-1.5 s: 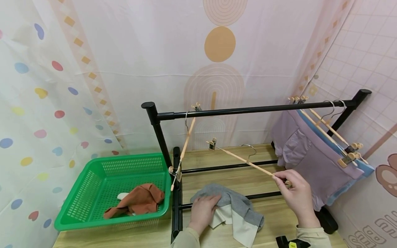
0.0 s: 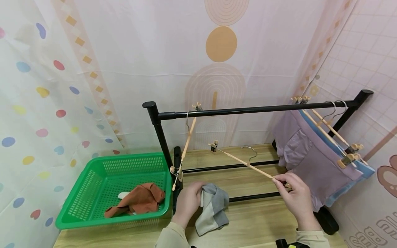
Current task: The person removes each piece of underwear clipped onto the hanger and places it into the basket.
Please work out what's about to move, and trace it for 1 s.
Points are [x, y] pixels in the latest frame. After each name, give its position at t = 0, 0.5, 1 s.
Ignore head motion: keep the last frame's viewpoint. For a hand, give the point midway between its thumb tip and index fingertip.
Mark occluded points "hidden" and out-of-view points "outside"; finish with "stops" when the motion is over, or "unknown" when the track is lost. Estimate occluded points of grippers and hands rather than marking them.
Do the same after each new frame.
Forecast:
gray and white underwear: [212, 207] [204, 203] [195, 200]
left hand: [195, 185] [188, 182] [175, 181]

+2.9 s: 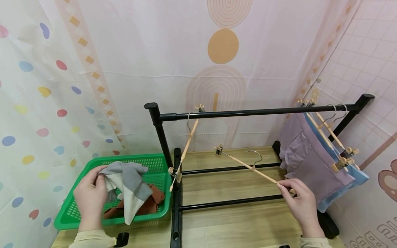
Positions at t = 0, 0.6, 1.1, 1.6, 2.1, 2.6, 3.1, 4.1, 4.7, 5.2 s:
gray and white underwear: [127, 187] [115, 187] [107, 201] stops
wooden clip hanger: [254, 169] [253, 170] [253, 170] [254, 168] [253, 167] [254, 162] [253, 152] [255, 130] [244, 129] [234, 131]
left hand: [96, 168] [80, 171] [82, 176] [88, 177] [99, 175] [115, 176] [130, 179] [158, 189] [166, 193] [167, 194]
right hand: [268, 185] [268, 185] [268, 186] [269, 184] [268, 183] [269, 178] [269, 169] [269, 149] [255, 147] [245, 147]

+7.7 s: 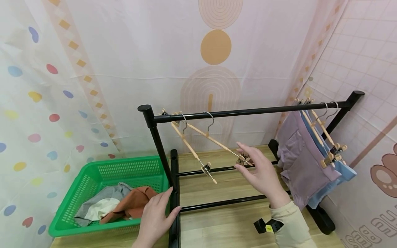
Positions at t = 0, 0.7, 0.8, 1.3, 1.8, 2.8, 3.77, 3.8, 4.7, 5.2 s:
purple underwear: [303, 158] [303, 158] [303, 158] [303, 158] [303, 158] [303, 158] [301, 160] [300, 160] [300, 162] [295, 158]
wooden clip hanger: [313, 127] [313, 127] [313, 127] [313, 127] [313, 127] [313, 127] [313, 127] [312, 127] [311, 127] [305, 124]
left hand: [168, 195] [175, 189] [176, 189] [180, 191] [189, 195] [194, 200] [198, 201] [198, 201] [208, 200] [216, 194]
right hand: [227, 155] [243, 159] [247, 159] [269, 153] [289, 145] [299, 139] [310, 142] [310, 142] [315, 142] [312, 138]

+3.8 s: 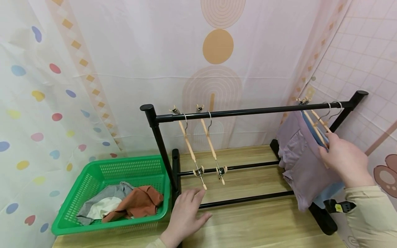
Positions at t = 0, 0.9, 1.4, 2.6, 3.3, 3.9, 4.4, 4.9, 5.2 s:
purple underwear: [304, 160] [304, 162] [298, 158] [283, 158] [271, 170] [258, 183] [249, 187] [242, 191] [233, 191]
wooden clip hanger: [315, 127] [314, 127] [308, 124] [290, 132] [270, 148] [252, 165] [244, 171] [238, 174] [231, 174]
left hand: [200, 201] [210, 199] [217, 193] [215, 177] [213, 167] [202, 165] [199, 166] [192, 172] [187, 174]
right hand: [313, 142] [318, 142] [315, 139] [301, 148] [283, 156] [266, 167] [256, 172] [251, 173] [244, 173]

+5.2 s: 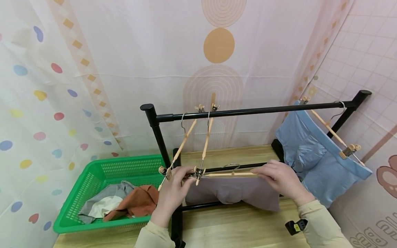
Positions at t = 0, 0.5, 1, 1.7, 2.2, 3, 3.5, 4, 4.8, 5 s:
purple underwear: [233, 192] [225, 193] [223, 196] [221, 199] [221, 199] [227, 202] stops
wooden clip hanger: [231, 174] [225, 177] [221, 181] [219, 183] [218, 184] [217, 184] stops
left hand: [187, 173] [180, 176] [177, 182] [174, 184] [172, 185] [172, 185] [175, 182] [193, 186] [197, 183] [196, 182]
right hand: [245, 173] [238, 174] [234, 179] [230, 180] [230, 181] [228, 183] stops

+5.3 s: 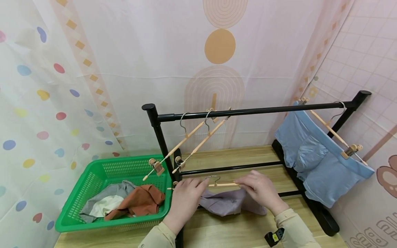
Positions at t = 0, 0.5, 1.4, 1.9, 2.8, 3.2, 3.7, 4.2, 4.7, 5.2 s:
wooden clip hanger: [215, 185] [215, 186] [215, 186] [213, 186] [209, 187] stops
left hand: [196, 181] [196, 182] [197, 186] [196, 186] [191, 187] stops
right hand: [228, 183] [227, 183] [227, 184] [229, 181] [236, 180] [236, 181] stops

